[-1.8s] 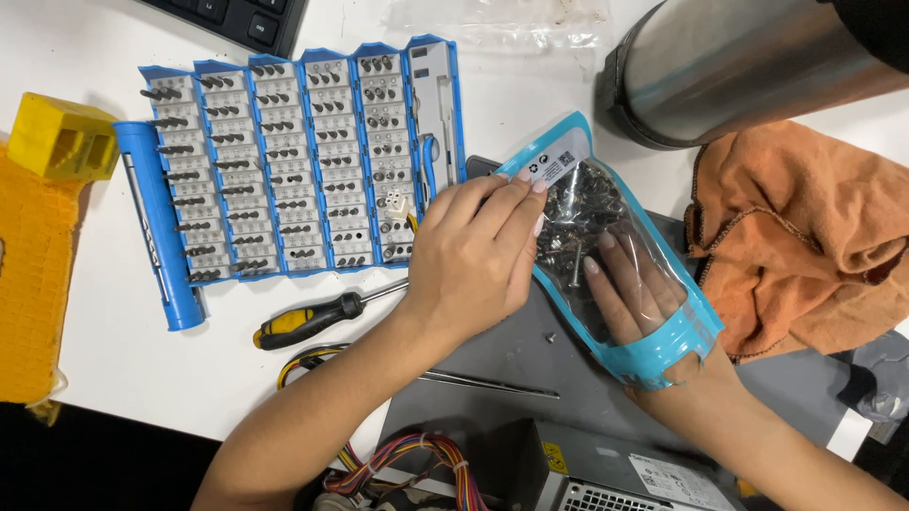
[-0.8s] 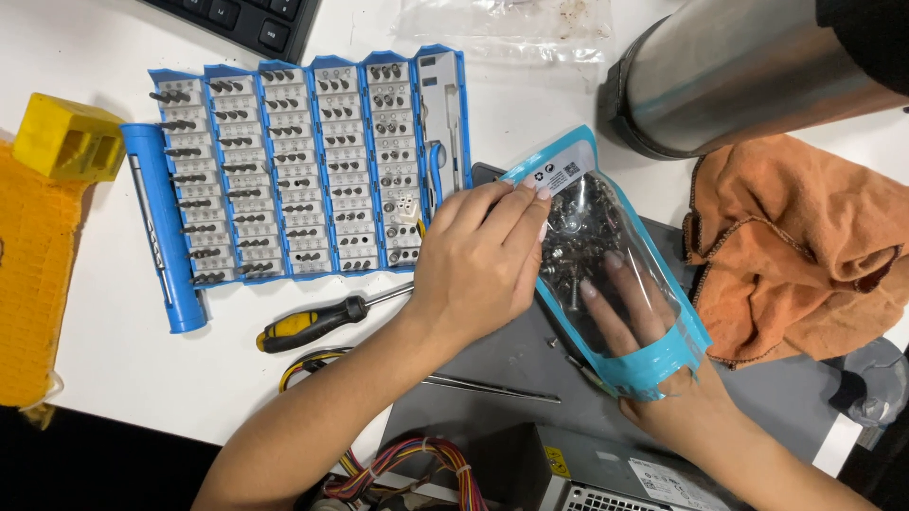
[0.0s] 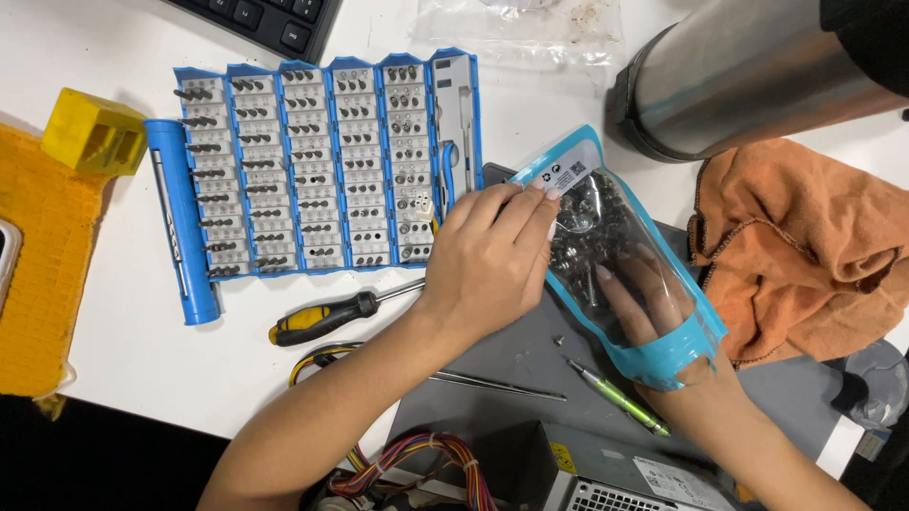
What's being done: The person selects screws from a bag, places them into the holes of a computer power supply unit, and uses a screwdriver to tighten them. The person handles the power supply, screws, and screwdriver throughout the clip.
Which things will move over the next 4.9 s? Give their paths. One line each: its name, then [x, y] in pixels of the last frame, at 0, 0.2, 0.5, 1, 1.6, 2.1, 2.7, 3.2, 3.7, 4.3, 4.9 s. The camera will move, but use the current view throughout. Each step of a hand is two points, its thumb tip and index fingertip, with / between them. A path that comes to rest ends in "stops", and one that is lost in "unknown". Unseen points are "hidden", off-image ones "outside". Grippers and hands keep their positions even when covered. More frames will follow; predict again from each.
small silver screw: hidden hidden hidden hidden hidden hidden hidden [723, 481] outside outside outside
left hand: [554, 221]/[559, 195] [554, 222]/[560, 194] [552, 221]/[561, 193] [552, 221]/[561, 191] [557, 221]/[562, 196] [555, 226]/[564, 197] [553, 227]/[567, 204] outside outside outside outside
right hand: [611, 314]/[602, 275] [626, 333]/[608, 295] [629, 337]/[618, 295] [632, 335]/[613, 296] [644, 337]/[607, 300] [632, 340]/[606, 302] [685, 419]/[676, 381] outside/[735, 493] outside outside outside

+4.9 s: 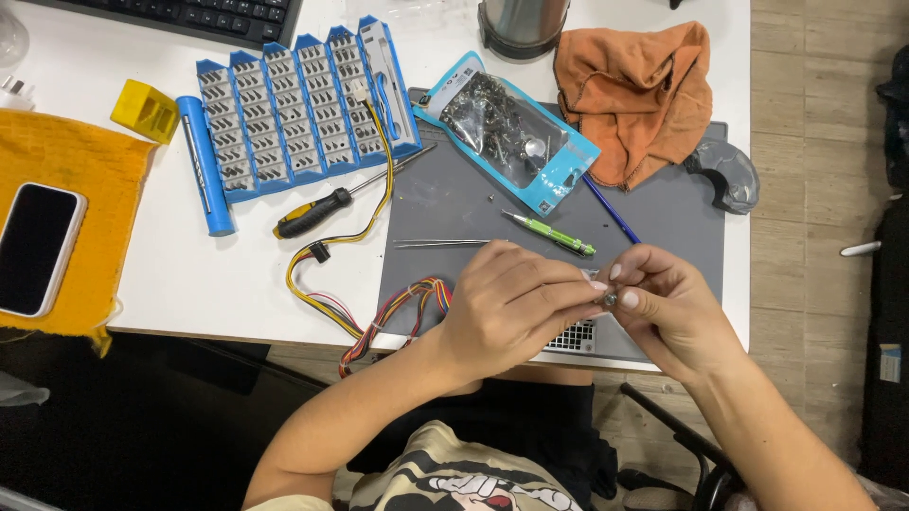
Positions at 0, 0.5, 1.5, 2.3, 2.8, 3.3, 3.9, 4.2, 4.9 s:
blue-edged clear bag of screws: [507, 133] [507, 133] [502, 134] [444, 145] [447, 166] [455, 175] [456, 168] stops
small silver screw: [608, 299] [568, 324] hidden hidden hidden hidden hidden hidden hidden
left hand: [599, 299]/[600, 291] [555, 330]/[567, 322] [445, 250]/[437, 274] [423, 220]/[426, 227] [411, 222]/[406, 256] [396, 245]/[438, 187] [422, 219]/[439, 206] [414, 221]/[443, 193] [423, 226]/[428, 234]
right hand: [607, 296]/[611, 273] [572, 340]/[576, 322] [559, 166]/[562, 160] [426, 185]/[444, 190] [470, 202]/[480, 195] [498, 212]/[503, 210] [511, 241]/[529, 239] [526, 244]/[523, 233] [600, 262]/[589, 249]

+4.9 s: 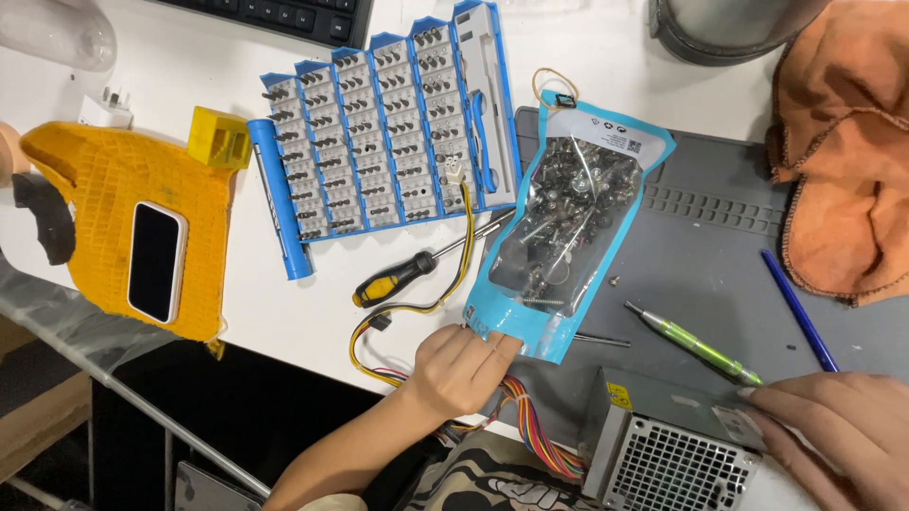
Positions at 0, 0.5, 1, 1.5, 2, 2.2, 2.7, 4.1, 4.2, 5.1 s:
blue-edged clear bag of screws: [568, 227] [567, 226] [576, 216] [582, 205] [574, 199] [572, 200] [581, 205] [577, 200] stops
left hand: [504, 339]/[513, 335] [497, 356]/[522, 333] [536, 305]/[555, 253] [538, 295]/[558, 244] [541, 295]/[569, 241] [544, 284]/[585, 234] [574, 278]/[609, 224] [525, 302]/[555, 272] [525, 311]/[514, 321] [529, 289]/[555, 255]
right hand: [757, 424]/[744, 394] [792, 485]/[776, 454] outside/[743, 477] [746, 413]/[725, 385] [657, 142]/[642, 97] [646, 143]/[640, 93] [636, 133]/[646, 133] [650, 118]/[666, 115] stops

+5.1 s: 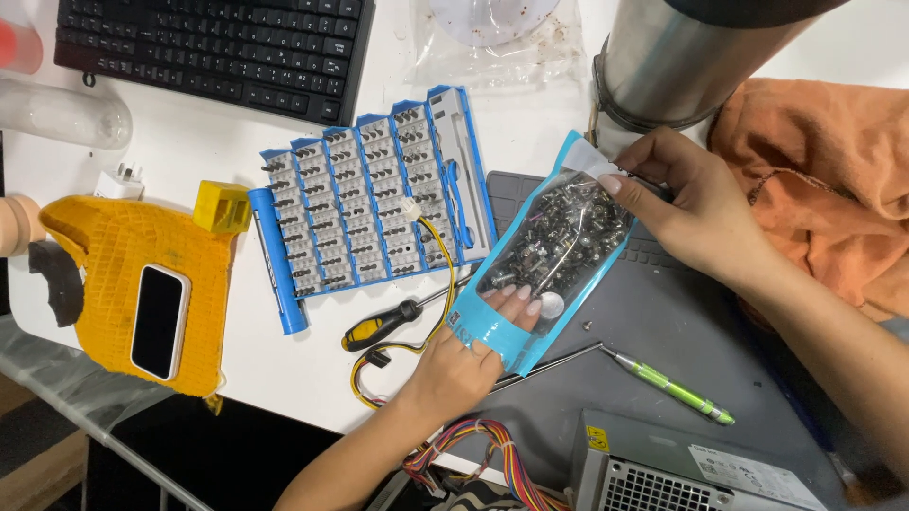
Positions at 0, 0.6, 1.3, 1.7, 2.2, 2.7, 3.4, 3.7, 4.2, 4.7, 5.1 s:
left hand: [511, 340]/[533, 307] [490, 337]/[537, 286] [504, 332]/[541, 283] [529, 319]/[540, 269] [541, 316]/[548, 260] [515, 337]/[543, 266] [516, 334]/[540, 275] [520, 334]/[541, 280] [527, 326]/[538, 278] [511, 343]/[536, 277] [512, 337]/[536, 275]

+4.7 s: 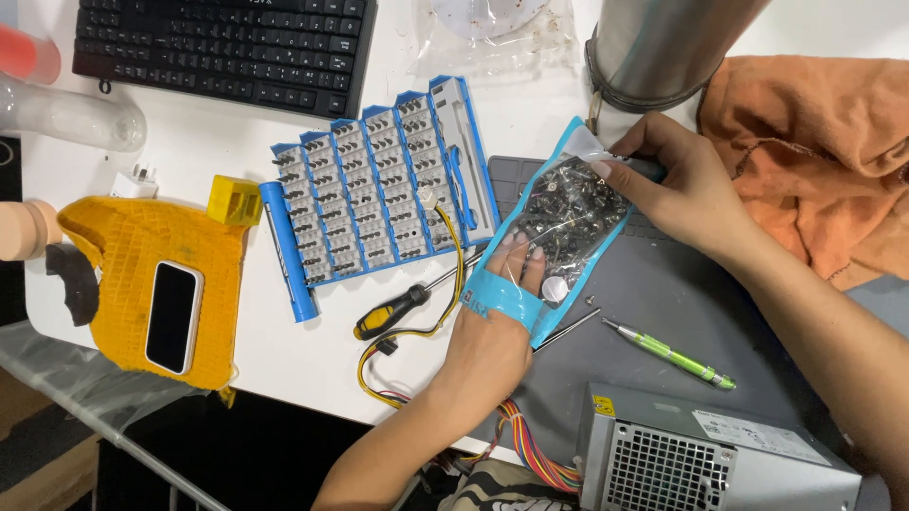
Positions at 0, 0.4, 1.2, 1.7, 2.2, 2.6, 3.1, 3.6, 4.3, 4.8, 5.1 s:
blue-edged clear bag of screws: [555, 233] [551, 234] [547, 244] [546, 242] [548, 244] [547, 240] [545, 242] [552, 232] [526, 289] [538, 297] [538, 297]
left hand: [517, 322]/[539, 253] [517, 316]/[539, 254] [516, 327]/[535, 267] [515, 331]/[533, 266] [513, 329]/[536, 271] [509, 325]/[536, 273] [502, 318]/[526, 294] [499, 304]/[510, 325] [469, 359]/[479, 351] outside outside
right hand: [601, 165]/[626, 169] [602, 163]/[615, 150] [595, 174]/[609, 157] [597, 172]/[611, 156] [598, 169]/[611, 158] [598, 168]/[615, 154] [597, 167]/[619, 165] [606, 175]/[621, 163] [663, 346]/[658, 309] outside outside

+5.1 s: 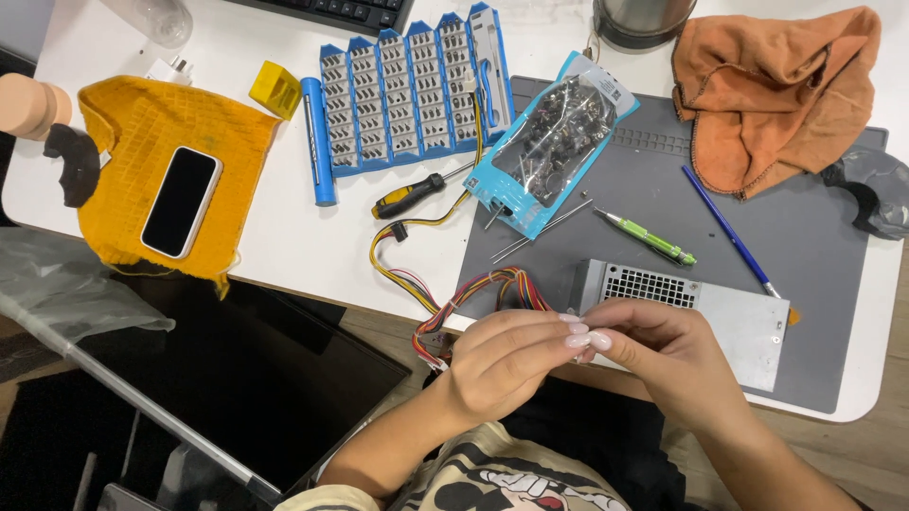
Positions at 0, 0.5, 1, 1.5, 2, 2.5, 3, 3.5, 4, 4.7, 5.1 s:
blue-edged clear bag of screws: [552, 143] [552, 143] [552, 143] [552, 143] [552, 143] [552, 143] [552, 143] [552, 143] [548, 145] [542, 129] [645, 19]
small silver screw: [582, 345] [593, 363] [599, 359] [597, 355] [590, 355] [592, 352] [627, 362] hidden hidden hidden hidden
left hand: [579, 347]/[578, 337] [580, 355]/[586, 353] [582, 362]/[586, 355] [574, 364]/[585, 361] [573, 363]/[567, 341] [579, 364]/[574, 334] [618, 376]/[637, 366] [611, 378]/[599, 378] [484, 245]/[482, 235] [486, 236]/[486, 229] [499, 253]/[501, 243]
right hand: [591, 335]/[578, 339] [603, 358]/[590, 365] [610, 360]/[602, 360] [608, 363]/[599, 352] [596, 377]/[606, 338] [602, 371]/[595, 355] [630, 383]/[619, 369] [676, 374]/[664, 362] [523, 230]/[559, 212] [551, 131]/[591, 152] outside/[725, 31]

